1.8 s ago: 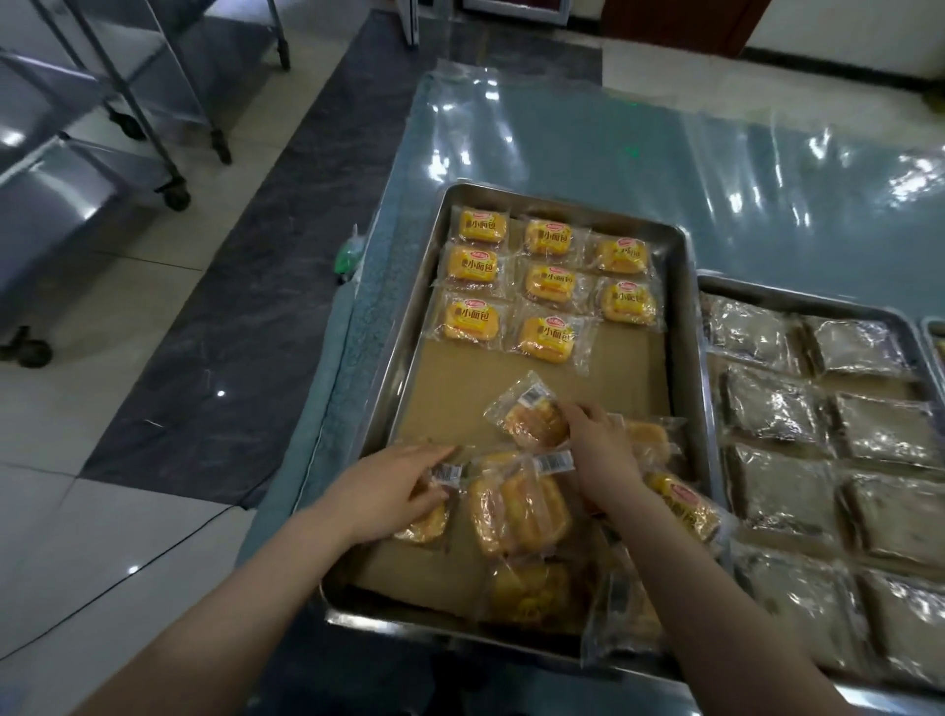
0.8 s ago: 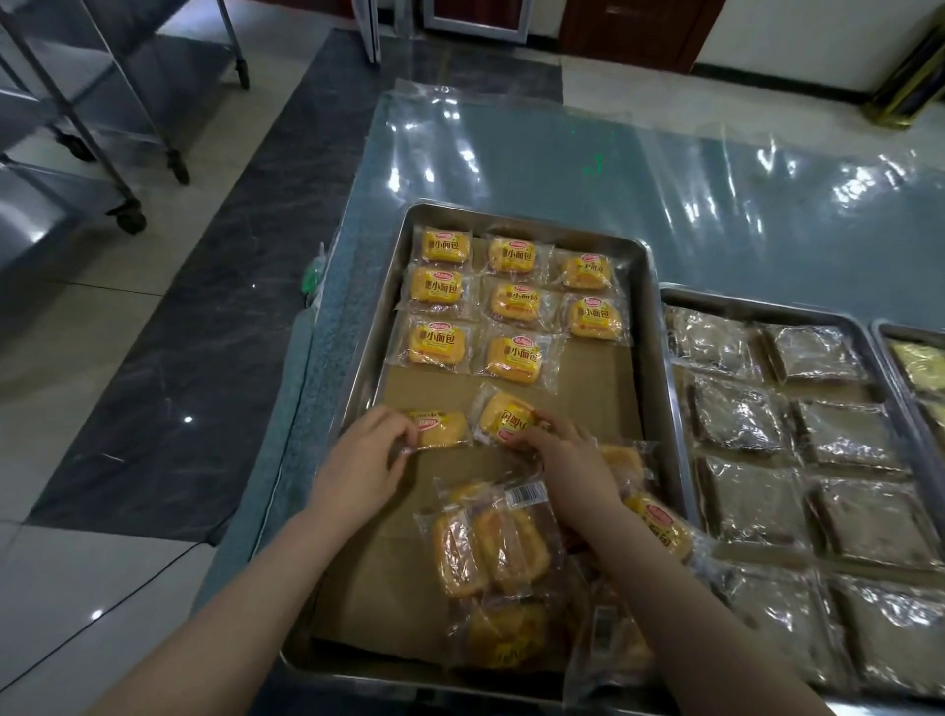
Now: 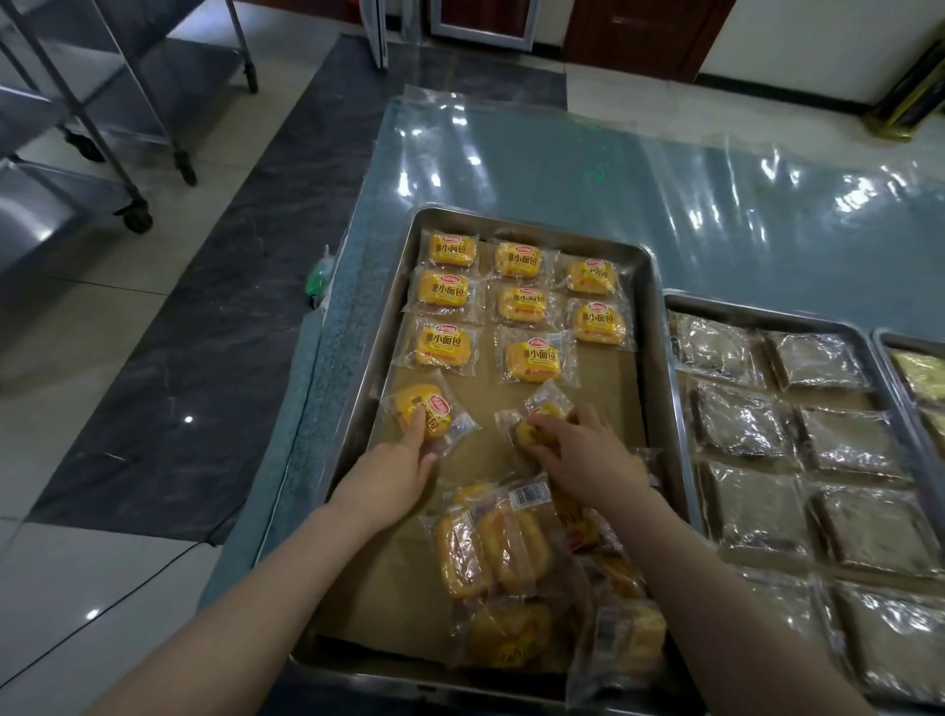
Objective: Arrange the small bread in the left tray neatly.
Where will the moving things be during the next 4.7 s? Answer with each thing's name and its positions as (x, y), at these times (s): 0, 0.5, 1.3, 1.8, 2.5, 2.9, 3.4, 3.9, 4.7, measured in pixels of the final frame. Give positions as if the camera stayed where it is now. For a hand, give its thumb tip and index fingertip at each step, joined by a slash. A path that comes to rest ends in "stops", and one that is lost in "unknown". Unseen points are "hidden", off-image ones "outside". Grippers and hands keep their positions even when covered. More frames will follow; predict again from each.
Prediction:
wrapped small yellow bread: (540, 422) (534, 422) (533, 421) (551, 419) (530, 417) (533, 425) (523, 418) (533, 427) (519, 426)
wrapped small yellow bread: hidden hidden (607, 466) (639, 421) (619, 403) (610, 398) (599, 366) (589, 372) (603, 377)
wrapped small yellow bread: (576, 517) (576, 517) (576, 517) (576, 517) (576, 517) (576, 517) (576, 517) (576, 517) (641, 451)
left hand: (433, 449)/(425, 398) (444, 456)/(450, 399) (500, 466)/(512, 424) (577, 444)/(573, 406) (540, 468)/(542, 399) (550, 443)/(543, 386) (557, 427)/(547, 363) (565, 411)/(552, 356) (548, 541)/(536, 475)
right hand: (533, 443)/(531, 413) (536, 442)/(525, 406) (601, 464)/(600, 438) (640, 429)/(650, 408) (604, 445)/(617, 395) (621, 425)/(612, 396) (620, 392)/(610, 338) (584, 406)/(590, 344) (643, 443)/(664, 451)

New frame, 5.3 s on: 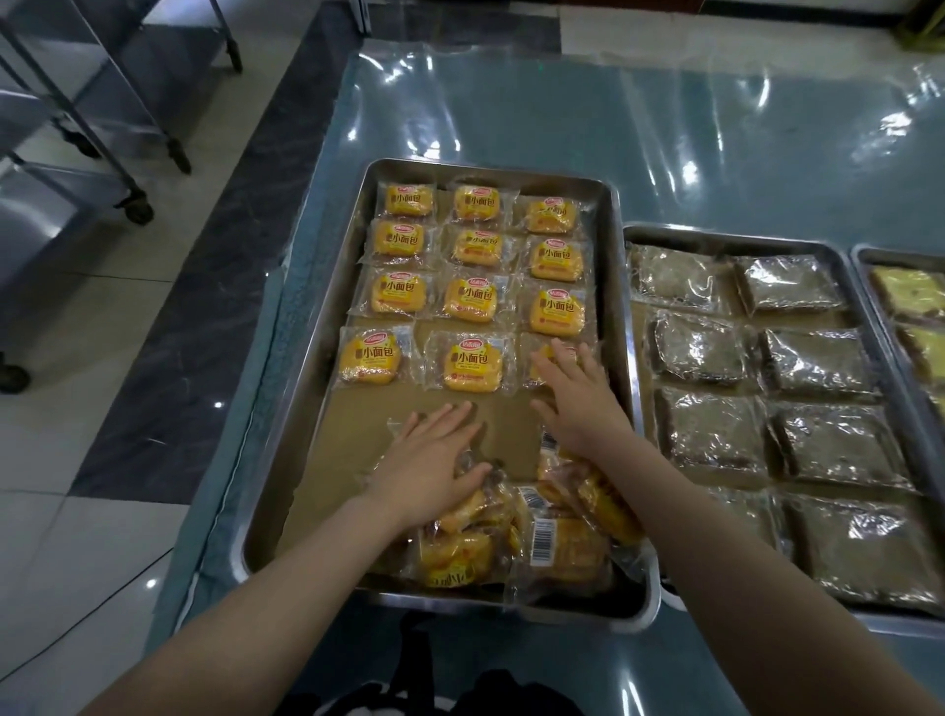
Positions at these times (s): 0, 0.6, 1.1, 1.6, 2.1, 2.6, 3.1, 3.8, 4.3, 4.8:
wrapped small yellow bread: (558, 465) (558, 465) (537, 429) (527, 446) (537, 437) (543, 444) (567, 434) (552, 443) (572, 439) (572, 439)
wrapped small yellow bread: (461, 506) (461, 506) (409, 491) (372, 444) (428, 449) (394, 424) (448, 428) (464, 433) (448, 442) (437, 443)
left hand: (490, 462)/(483, 409) (486, 465)/(476, 470) (420, 434)/(407, 456) (354, 379)/(361, 406) (417, 422)/(412, 374) (416, 404)/(412, 371) (434, 436)/(456, 380) (448, 455)/(479, 396) (371, 486)/(372, 416) (368, 496)/(319, 403)
right hand: (533, 397)/(534, 347) (575, 427)/(562, 404) (554, 408)/(562, 410) (544, 467)/(527, 463) (556, 461)/(544, 453) (541, 461)/(560, 438) (582, 419)/(593, 459) (545, 446)/(553, 411) (489, 440)/(481, 420) (345, 441)/(348, 407)

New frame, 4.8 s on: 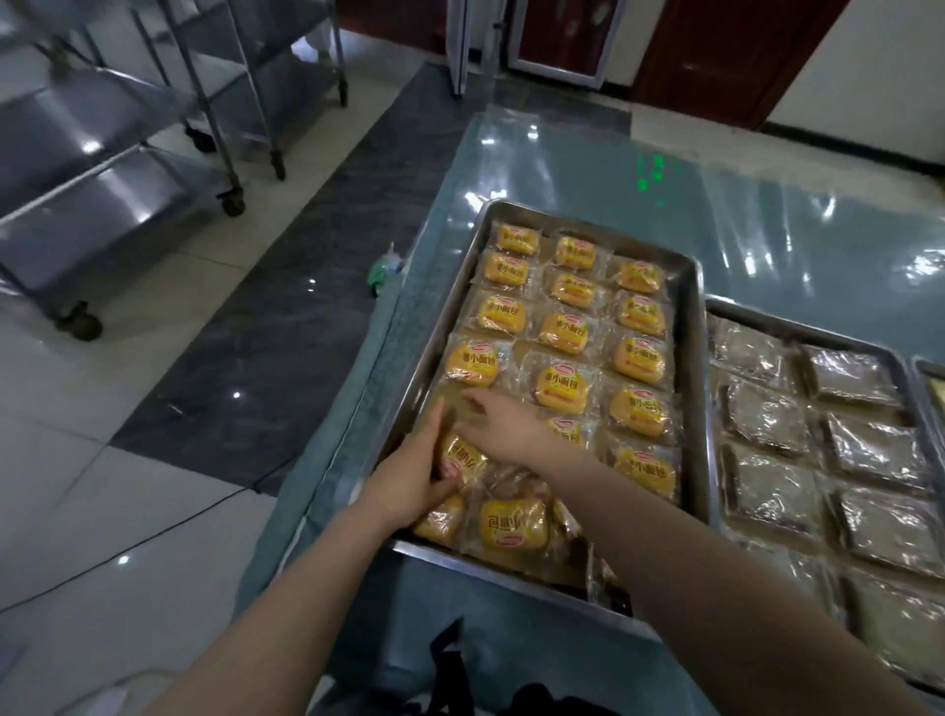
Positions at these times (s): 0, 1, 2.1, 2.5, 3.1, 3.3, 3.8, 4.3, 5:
wrapped small yellow bread: (462, 458) (462, 437) (465, 412) stops
wrapped small yellow bread: (440, 517) (440, 517) (440, 485) (436, 437) (445, 476) (452, 478) (447, 483) stops
wrapped small yellow bread: (512, 523) (512, 523) (512, 523) (512, 523) (512, 523) (512, 523) (542, 492) (550, 520) (555, 533)
wrapped small yellow bread: (768, 559) (768, 559) (768, 559) (768, 559) (768, 559) (768, 559) (768, 559) (657, 454) (727, 452)
left hand: (463, 481)/(441, 390) (434, 469)/(454, 408) (455, 494)/(454, 454) (400, 403)/(441, 410) (415, 467)/(421, 427) (431, 468)/(440, 424) (480, 478)/(493, 444) (557, 545)/(560, 474) (566, 506)/(567, 461)
right hand: (454, 428)/(455, 401) (485, 433)/(477, 412) (477, 440)/(456, 393) (433, 457)/(440, 413) (471, 461)/(467, 430) (490, 482)/(492, 445) (556, 488)/(562, 480) (647, 455)/(659, 464) (691, 452)/(714, 453)

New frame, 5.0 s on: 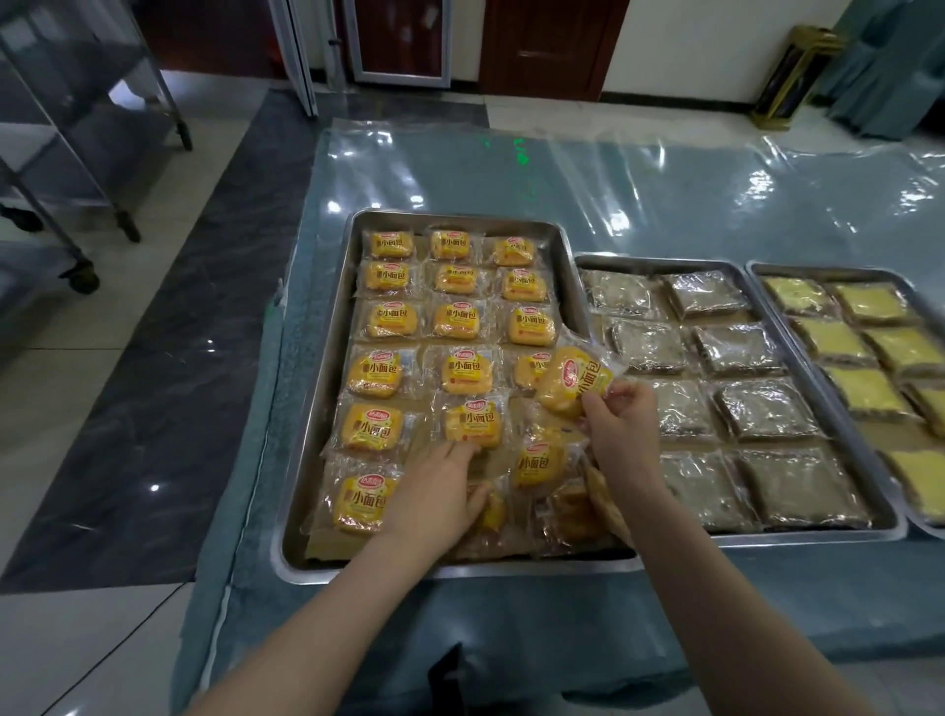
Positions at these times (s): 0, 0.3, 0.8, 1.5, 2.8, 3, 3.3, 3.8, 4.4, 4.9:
wrapped small yellow bread: (533, 369) (533, 369) (533, 369) (533, 369) (533, 369) (533, 369) (533, 369) (533, 369) (532, 339) (534, 341)
wrapped small yellow bread: (539, 458) (539, 458) (539, 458) (539, 458) (539, 458) (539, 458) (557, 415) (543, 395) (548, 395) (552, 394)
wrapped small yellow bread: (486, 509) (544, 461) (525, 435) (443, 463) stops
wrapped small yellow bread: (574, 381) (604, 390) (598, 401) (588, 401) (551, 475) (544, 472) (547, 482) (552, 497) (558, 516) (558, 516)
wrapped small yellow bread: (605, 502) (605, 502) (605, 502) (605, 502) (465, 421) (460, 416) (452, 415) (453, 401) (448, 381) (505, 404)
wrapped small yellow bread: (570, 517) (570, 517) (570, 517) (570, 517) (454, 446) (448, 443) hidden hidden hidden (479, 391)
left hand: (491, 481)/(482, 439) (544, 500)/(536, 425) (518, 443)/(518, 422) (510, 471)/(512, 443) (430, 423)/(431, 429) (426, 413)/(426, 421) (416, 412)/(418, 420) (419, 399)/(421, 408) (417, 379)/(419, 387) (477, 402)/(480, 403)
right hand: (584, 395)/(602, 389) (618, 404)/(652, 354) (622, 408)/(621, 381) (611, 404)/(611, 386) (584, 494)/(583, 464) (552, 483)/(558, 436) (522, 454)/(535, 404) (523, 418)/(541, 378) (500, 365)/(523, 325) (509, 412)/(509, 398)

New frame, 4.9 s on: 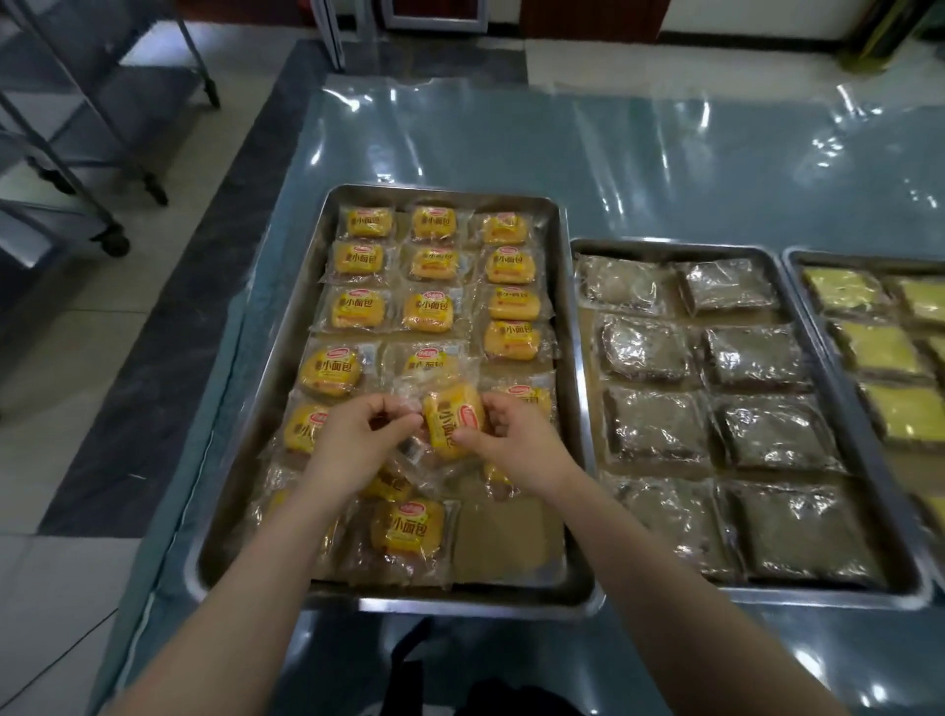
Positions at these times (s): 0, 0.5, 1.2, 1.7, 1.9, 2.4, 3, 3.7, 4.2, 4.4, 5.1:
wrapped small yellow bread: (430, 363) (430, 363) (430, 363) (430, 363) (434, 362) (436, 354) (438, 345) (424, 336) stops
wrapped small yellow bread: (429, 429) (429, 429) (429, 429) (426, 416) (439, 411) (433, 397) (426, 381) stops
wrapped small yellow bread: (388, 483) (388, 483) (388, 483) (388, 483) (388, 483) (388, 483) (388, 483) (415, 468) (430, 458) (418, 466) (414, 466)
wrapped small yellow bread: (455, 418) (512, 456) stops
wrapped small yellow bread: (418, 406) (411, 439) (457, 461) (524, 414) (531, 389) (545, 306) (548, 295) (502, 395) (520, 399) (515, 406) (429, 418)
left hand: (417, 418)/(418, 420) (389, 441)/(388, 430) (399, 452)/(411, 429) (422, 466)/(428, 417) (451, 412)/(445, 357) (479, 346)/(450, 295) (459, 292)/(451, 249) (424, 469)/(411, 412) (449, 500)/(424, 430) (455, 529)/(449, 457) (415, 438)/(419, 401)
right hand: (453, 431)/(454, 414) (515, 526)/(492, 478) (466, 472)/(475, 453) (528, 422)/(539, 411) (533, 394)/(544, 384) (546, 308)/(557, 306) (547, 299)/(560, 294) (507, 393)/(514, 388) (526, 403)/(534, 391) (517, 400)/(522, 397) (460, 386)/(449, 390)

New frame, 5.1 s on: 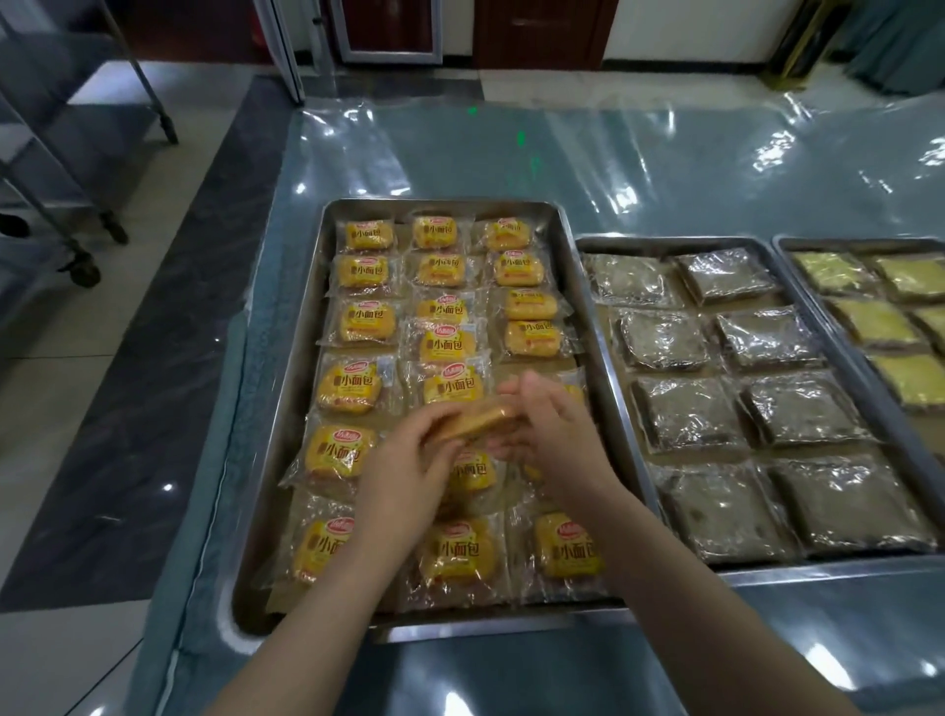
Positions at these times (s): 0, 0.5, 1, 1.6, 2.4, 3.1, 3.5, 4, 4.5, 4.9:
wrapped small yellow bread: (340, 450) (340, 450) (340, 450) (341, 443) (349, 421) (355, 402) stops
wrapped small yellow bread: (468, 472) (468, 472) (474, 463) (459, 477) (459, 477) (444, 484) (440, 460) (437, 470) (446, 471) (446, 471)
wrapped small yellow bread: (555, 456) (555, 456) (555, 456) (555, 456) (555, 456) (555, 456) (555, 456) (555, 456) (572, 448) (568, 455)
wrapped small yellow bread: (477, 419) (463, 422) (492, 368) (444, 388) (321, 444) (352, 483) (347, 482) (343, 481) (338, 474) (337, 476)
left hand: (462, 443)/(466, 402) (421, 410)/(419, 411) (487, 460)/(444, 404) (391, 477)/(356, 430) (380, 516)/(289, 484) (405, 522)/(359, 453) (403, 512)/(364, 443) (397, 508)/(358, 438) (398, 510)/(377, 445) (399, 504)/(376, 438)
right hand: (510, 382)/(495, 388) (477, 439)/(483, 411) (496, 375)/(494, 349) (454, 385)/(441, 350) (332, 430)/(311, 406) (443, 490)/(421, 473) (431, 479)/(423, 422) (414, 549)/(418, 463) (477, 475)/(483, 420) (508, 484)/(527, 428)

